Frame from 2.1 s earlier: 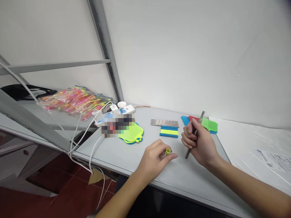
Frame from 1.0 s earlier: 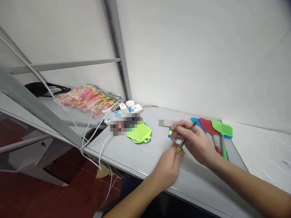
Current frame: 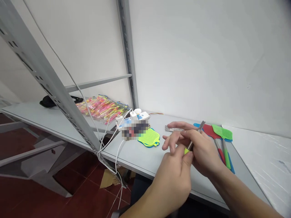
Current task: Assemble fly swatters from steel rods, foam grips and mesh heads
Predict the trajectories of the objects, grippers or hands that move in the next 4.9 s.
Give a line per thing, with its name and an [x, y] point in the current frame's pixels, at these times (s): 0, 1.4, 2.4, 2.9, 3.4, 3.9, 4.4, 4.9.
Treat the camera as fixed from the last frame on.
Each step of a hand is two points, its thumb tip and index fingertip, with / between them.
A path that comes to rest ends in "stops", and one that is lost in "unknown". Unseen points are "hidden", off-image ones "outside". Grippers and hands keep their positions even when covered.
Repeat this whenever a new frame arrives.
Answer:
yellow foam grip: [186, 152] [154, 180] [186, 184] [192, 174] [197, 165] [201, 156] [196, 167] [194, 166]
telescopic steel rod: [195, 137] [151, 155] [211, 162] [227, 172] [212, 145] [213, 139] [210, 145] [211, 145]
yellow mesh swatter head: [150, 137] [184, 130] [234, 149] [249, 153] [249, 136] [248, 122] [221, 132] [222, 133]
left hand: [191, 151]/[200, 143] [152, 155]/[157, 163] [212, 165]/[216, 163] [227, 173]/[226, 166] [216, 148]/[221, 146] [221, 132]/[224, 137] [211, 143]/[213, 152] [211, 144]/[213, 155]
right hand: [182, 131]/[171, 128] [190, 138]/[190, 133] [230, 157]/[236, 172] [242, 159]/[249, 179] unknown

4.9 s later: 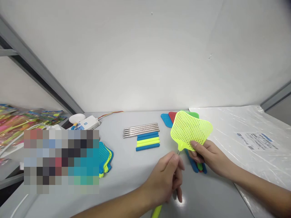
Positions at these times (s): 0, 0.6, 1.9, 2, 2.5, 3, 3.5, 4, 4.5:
yellow foam grip: [157, 211] [154, 214] hidden hidden [171, 186] [171, 184] [164, 195] [150, 205] [134, 198]
telescopic steel rod: [179, 154] hidden [182, 152] [183, 151] [183, 157] [195, 146] [188, 159] [199, 142] [211, 130]
yellow mesh swatter head: [191, 130] [192, 135] [202, 126] [204, 124] [197, 126] [228, 110] [226, 119] [243, 102] [279, 84]
left hand: [179, 155]/[183, 169] [180, 157]/[188, 173] [179, 153]/[184, 170] [180, 152]/[185, 169] [182, 155]/[189, 170] [181, 159]/[185, 178] [183, 160]/[191, 182] [185, 162]/[183, 179] [179, 158]/[172, 177]
right hand: [191, 141]/[200, 160] [192, 146]/[201, 166] [198, 132]/[202, 145] [199, 131]/[203, 144] [187, 141]/[192, 158] [204, 122]/[213, 137] [192, 144]/[200, 162] [191, 144]/[197, 159] [201, 132]/[206, 146]

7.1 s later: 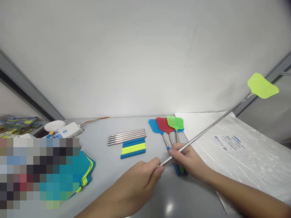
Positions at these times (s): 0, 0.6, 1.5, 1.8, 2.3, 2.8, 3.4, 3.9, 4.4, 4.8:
yellow foam grip: hidden hidden hidden hidden hidden hidden [143, 175] [154, 172] [174, 154] [176, 165]
telescopic steel rod: [205, 131] [196, 135] [192, 140] [181, 139] [175, 150] [167, 154] [152, 140] [153, 141] [166, 133] [165, 134]
yellow mesh swatter head: [262, 86] [248, 100] [239, 101] [218, 107] [205, 124] [190, 130] [158, 116] [153, 119] [161, 121] [162, 124]
left hand: [161, 165]/[155, 180] [156, 164]/[148, 175] [163, 164]/[158, 179] [156, 160]/[153, 175] [163, 162]/[161, 181] [162, 159]/[160, 178] [153, 146]/[155, 158] [161, 151]/[159, 151] [172, 138]/[165, 128] [174, 144]/[171, 137]
right hand: [170, 149]/[177, 162] [214, 113]/[209, 122] [197, 126]/[177, 132] [211, 110]/[202, 114] [190, 129]/[180, 133] [186, 132]/[182, 133] [183, 160]/[177, 164] [187, 157]/[185, 163] [188, 156]/[181, 162] [187, 155]/[184, 162]

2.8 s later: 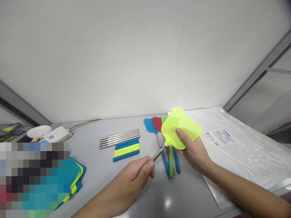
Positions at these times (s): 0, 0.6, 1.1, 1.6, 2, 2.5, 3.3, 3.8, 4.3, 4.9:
yellow foam grip: hidden [134, 177] [147, 174] [167, 154] [171, 166] [170, 162] [168, 161] [167, 161] [170, 163] [167, 167]
telescopic steel rod: [159, 154] [143, 141] [145, 142] [159, 133] [159, 134] [161, 142] [160, 141] [160, 138] [161, 141] [158, 142]
yellow mesh swatter head: [181, 128] [149, 115] [146, 119] [155, 121] [156, 125] [155, 125] [152, 124] [149, 125] [150, 128] [144, 130]
green fly swatter: [171, 151] [171, 144] stops
left hand: [154, 160]/[152, 179] [145, 147]/[148, 159] [153, 151]/[152, 151] [165, 137]/[158, 128] [167, 143]/[164, 136] [168, 158]/[168, 155] [167, 166]/[163, 166] [178, 176]/[166, 168] [180, 176]/[166, 168] [171, 175]/[158, 167]
right hand: [177, 131]/[173, 132] [176, 159]/[171, 163] [179, 155]/[178, 161] [180, 154]/[174, 160] [180, 153]/[177, 160] [185, 151]/[186, 156] [163, 142]/[170, 147] [164, 140]/[169, 143] [165, 143]/[170, 146] [159, 139]/[167, 145]

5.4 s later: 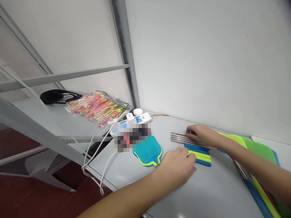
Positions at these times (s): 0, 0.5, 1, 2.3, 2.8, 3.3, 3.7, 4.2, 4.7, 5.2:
telescopic steel rod: [190, 135] [185, 126] [193, 117] [271, 154] [240, 148] [223, 164] [218, 162] [170, 146] [133, 134] [132, 150]
blue foam grip: [201, 162] [196, 160] [196, 162] [213, 174] [212, 167] [213, 167] [212, 164] [197, 161] [118, 182] [110, 206]
blue mesh swatter head: [148, 150] [148, 150] [148, 150] [148, 150] [148, 150] [148, 150] [148, 150] [148, 150] [146, 152] [168, 164]
left hand: [193, 169]/[187, 161] [187, 165]/[182, 158] [186, 163]/[183, 161] [222, 178]/[221, 176] [215, 169]/[216, 174] [216, 172]/[210, 177] [216, 170]/[210, 174] [209, 159]/[208, 165] [133, 145]/[136, 150] [134, 160]/[133, 171]
right hand: [189, 135]/[191, 138] [183, 131]/[184, 127] [192, 120]/[193, 120] [263, 160]/[283, 167] [242, 154]/[246, 161] [250, 124]/[259, 158] [249, 122]/[249, 154] [233, 121]/[222, 136] [154, 168]/[148, 155] [197, 179]/[180, 172]

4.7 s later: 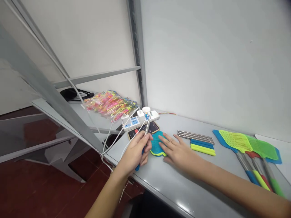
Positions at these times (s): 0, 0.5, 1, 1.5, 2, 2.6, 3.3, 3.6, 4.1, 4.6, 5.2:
telescopic steel rod: [148, 125] [146, 140] [224, 152] [233, 181] [237, 210] [242, 206] [277, 216] outside outside outside outside
blue foam grip: [140, 160] [133, 179] [216, 173] hidden hidden hidden outside outside outside [165, 213] [163, 210]
blue mesh swatter head: [157, 144] [179, 152] [254, 182] outside outside outside outside outside outside hidden hidden
left hand: [150, 134]/[152, 139] [149, 147]/[148, 157] [243, 174]/[233, 170] [231, 192]/[239, 198] outside/[238, 214] outside/[245, 216] outside outside outside [228, 214]/outside outside
right hand: [165, 157]/[159, 146] [205, 165]/[190, 158] [269, 204]/[266, 199] outside [280, 195]/[277, 209] [283, 194]/[282, 212] [277, 213]/outside outside outside outside unknown

